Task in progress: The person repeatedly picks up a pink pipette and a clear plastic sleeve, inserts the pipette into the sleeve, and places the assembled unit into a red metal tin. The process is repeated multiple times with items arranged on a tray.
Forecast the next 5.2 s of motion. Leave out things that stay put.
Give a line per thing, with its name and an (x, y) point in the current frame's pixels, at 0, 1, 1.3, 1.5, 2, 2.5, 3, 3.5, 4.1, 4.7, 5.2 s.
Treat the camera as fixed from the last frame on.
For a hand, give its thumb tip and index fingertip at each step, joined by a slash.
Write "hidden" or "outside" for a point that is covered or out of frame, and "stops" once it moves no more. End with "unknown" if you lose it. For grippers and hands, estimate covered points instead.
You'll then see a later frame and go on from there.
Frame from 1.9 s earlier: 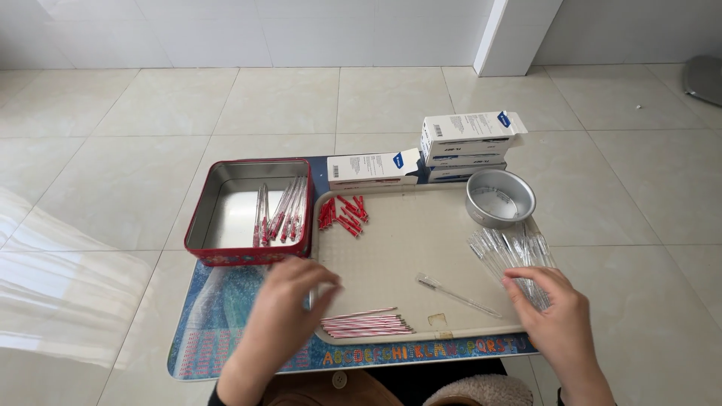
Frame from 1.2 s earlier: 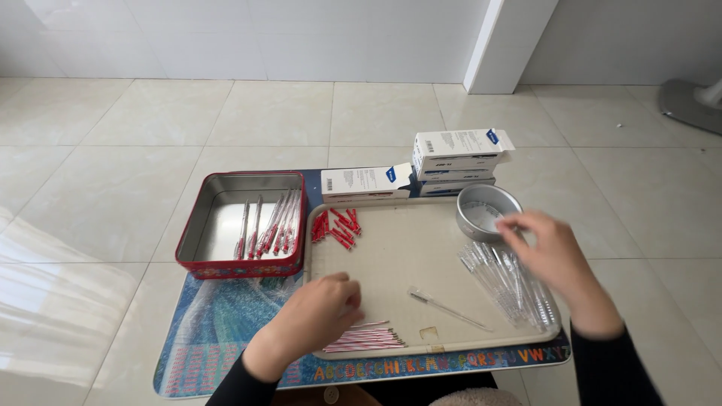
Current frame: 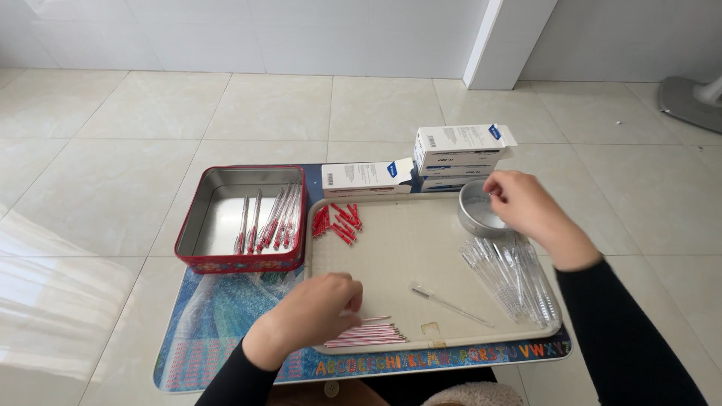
clear plastic pen barrel: (451, 306) (451, 306) (451, 306) (451, 306) (451, 306) (435, 296) (432, 295) (418, 288) (421, 266) stops
thin pink pen refill: (355, 321) (379, 300) (380, 303) (381, 305) (377, 299) (358, 294) (358, 292) (391, 282) (417, 265) stops
red pen clicker: hidden hidden hidden hidden hidden hidden hidden hidden hidden (332, 221) (344, 237)
small metal spring: hidden (419, 294) (415, 299) (410, 304) (405, 288) (386, 290) (385, 288) hidden hidden hidden hidden
left hand: (356, 317)/(349, 313) (356, 306)/(382, 301) (356, 311)/(384, 304) (359, 312)/(389, 304) (372, 302)/(375, 300) (351, 292)/(357, 295) (346, 292)/(356, 293) (374, 282)/(387, 273) (350, 243)/(346, 233) (337, 247)/(338, 236) (332, 264)/(332, 233)
right hand: (493, 200)/(483, 198) (424, 297)/(419, 284) (418, 302)/(410, 288) (413, 308)/(407, 293) (446, 307)/(449, 281) (436, 304)/(433, 294) (433, 306)/(430, 295) (411, 293)/(409, 288) (415, 273)/(412, 268) stops

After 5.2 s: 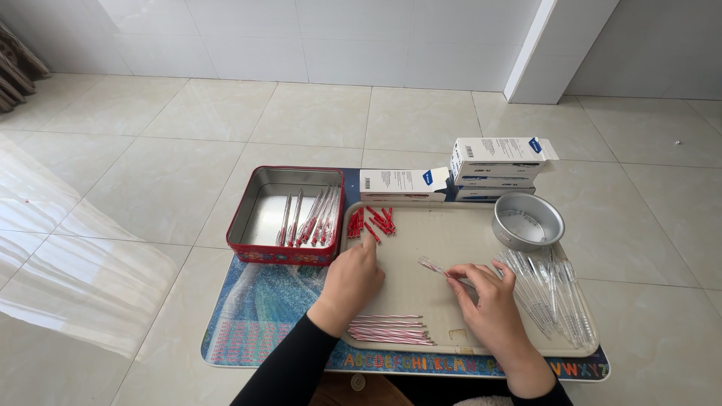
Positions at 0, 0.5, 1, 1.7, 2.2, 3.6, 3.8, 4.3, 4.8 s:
clear plastic pen barrel: (453, 277) (451, 282) (451, 276) (451, 279) (450, 282) (425, 265) (338, 195) (308, 210) (302, 209)
thin pink pen refill: (451, 276) (448, 282) (449, 276) (451, 278) (449, 282) (424, 264) (337, 195) (318, 203) (302, 209)
red pen clicker: (381, 241) (395, 262) (401, 264) (410, 267) (413, 272) (394, 257) (314, 208) (319, 215) (324, 221)
left hand: (367, 266)/(369, 236) (379, 270)/(385, 269) (392, 261)/(391, 270) (400, 267)/(403, 265) (407, 274)/(408, 261) (383, 258)/(384, 252) (308, 218)/(307, 215) (308, 229)/(306, 236) (378, 290)/(375, 292)
right hand: (450, 283)/(448, 277) (447, 287)/(445, 283) (447, 285)/(445, 280) (446, 285)/(443, 280) (442, 287)/(440, 280) (444, 292)/(462, 245) (453, 285)/(472, 244) (453, 283)/(463, 250) (517, 240)/(509, 229)

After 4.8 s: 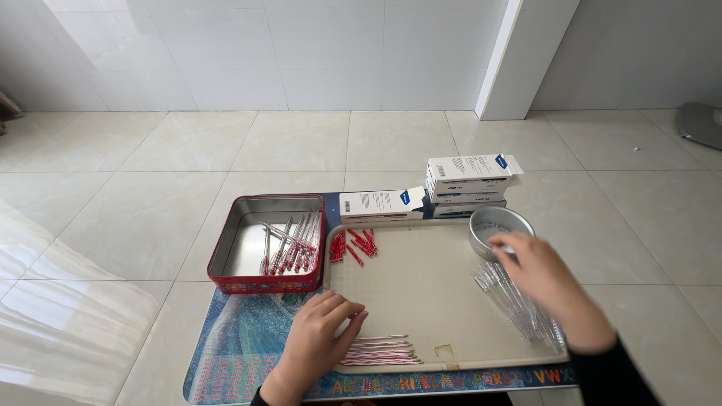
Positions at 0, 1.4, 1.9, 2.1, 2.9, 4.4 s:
thin pink pen refill: (373, 338) (371, 337) (376, 335) (377, 320) (374, 309) (404, 316)
small metal spring: hidden hidden (427, 351) (427, 351) hidden (425, 300)
left hand: (363, 311)/(359, 313) (370, 339)/(363, 336) (367, 332)/(364, 337) (370, 322)/(365, 328) (366, 315)/(362, 319) (391, 327)/(398, 323)
right hand: (493, 252)/(485, 241) (500, 256)/(493, 248) (459, 305)/(448, 302) (432, 321)/(424, 314) (421, 319)/(421, 308) (430, 298)/(426, 295)

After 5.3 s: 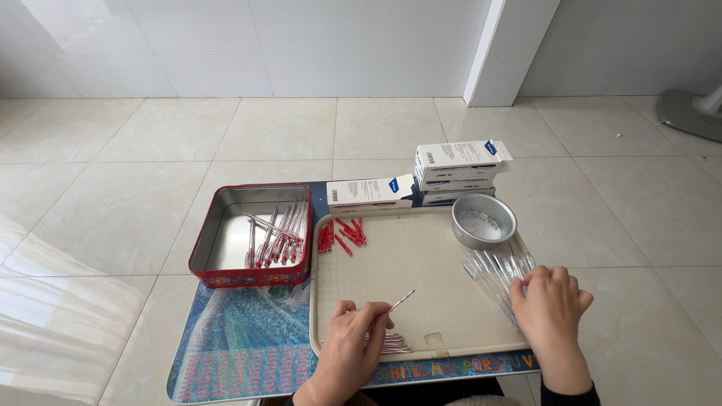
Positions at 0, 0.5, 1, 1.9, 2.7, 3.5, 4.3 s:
clear plastic pen barrel: (513, 282) (472, 286) (460, 284) (421, 292) (434, 289) (436, 283) (426, 288)
thin pink pen refill: (389, 309) (390, 308) (397, 309) (417, 294) (436, 289) (437, 283) (429, 288)
red pen clicker: hidden hidden hidden (342, 249) (343, 246) (382, 291) (386, 296)
left hand: (382, 316)/(389, 314) (380, 316)/(389, 313) (386, 316)/(392, 315) (401, 289)/(407, 263) (338, 263)/(347, 257) (377, 294)/(386, 295) (384, 300)/(389, 294)
right hand: (520, 282)/(527, 286) (496, 284)/(493, 279) (478, 271)/(472, 273) (432, 286)/(422, 287) (429, 289)/(426, 284) (431, 283)/(422, 280) (424, 286)/(416, 286)

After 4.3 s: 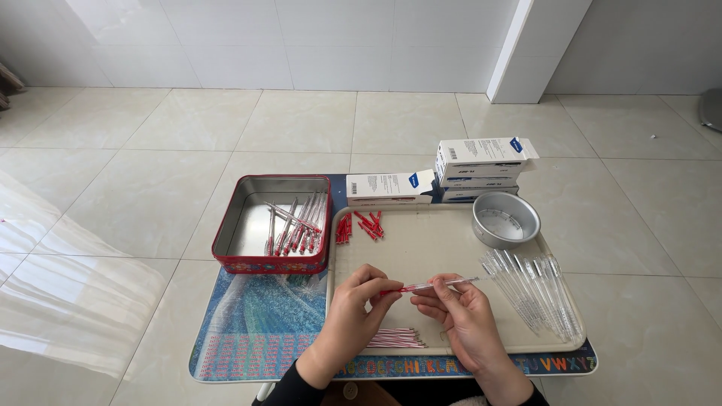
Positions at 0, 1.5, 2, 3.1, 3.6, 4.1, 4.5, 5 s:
clear plastic pen barrel: (440, 284) (452, 286) (450, 291) (272, 224) (300, 224) hidden hidden hidden
thin pink pen refill: (443, 284) (454, 285) (454, 290) (272, 224) (300, 224) hidden hidden hidden
red pen clicker: (399, 290) (421, 295) (419, 304) hidden hidden hidden hidden hidden
left hand: (398, 293)/(403, 287) (409, 301)/(409, 295) (411, 310)/(412, 293) (278, 234)/(276, 243) (300, 236)/(298, 245) (369, 318)/(363, 316) (364, 323)/(360, 325) (362, 325)/(361, 325)
right hand: (438, 282)/(430, 281) (439, 285)/(435, 284) (433, 294)/(422, 293) (432, 294)/(417, 281) (430, 295)/(418, 287) (502, 210)/(496, 210) stops

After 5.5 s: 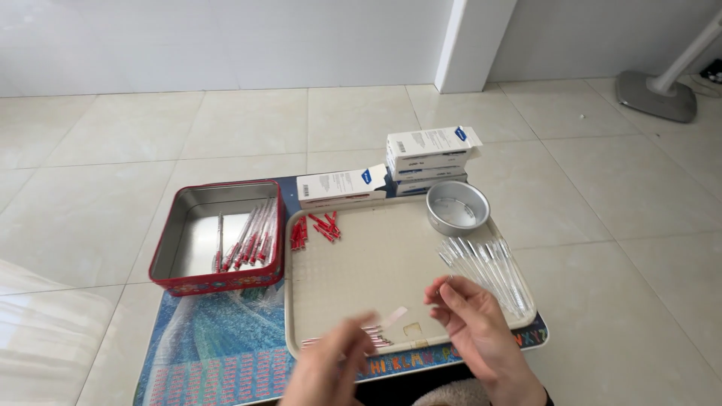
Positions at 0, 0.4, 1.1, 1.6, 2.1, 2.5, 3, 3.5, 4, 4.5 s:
clear plastic pen barrel: hidden hidden hidden hidden (466, 273) (448, 285) (423, 302) (429, 303) (434, 292) (431, 294)
thin pink pen refill: (380, 327) (411, 341) (408, 344) (405, 355) (396, 348) (394, 349) (344, 321) (347, 318) (341, 319) (339, 320)
small metal spring: hidden (434, 298) (424, 317) (410, 337) (403, 328) (401, 330) (369, 312) (371, 311) (363, 313) (361, 314)
left hand: (362, 340)/(375, 322) (394, 364)/(404, 361) (399, 365)/(404, 357) (404, 365)/(404, 364) (394, 356)/(396, 357) (391, 356)/(392, 357) (340, 324)/(343, 318) (342, 323)/(344, 317) (335, 324)/(337, 321) (332, 323)/(335, 320)
right hand: (443, 291)/(434, 286) (437, 303)/(424, 310) (423, 323)/(414, 325) (409, 347)/(401, 350) (461, 278)/(468, 269) (444, 288)/(448, 289) (424, 314)/(416, 296) (425, 316)/(419, 297) (430, 290)/(439, 286) (489, 275)/(490, 279)

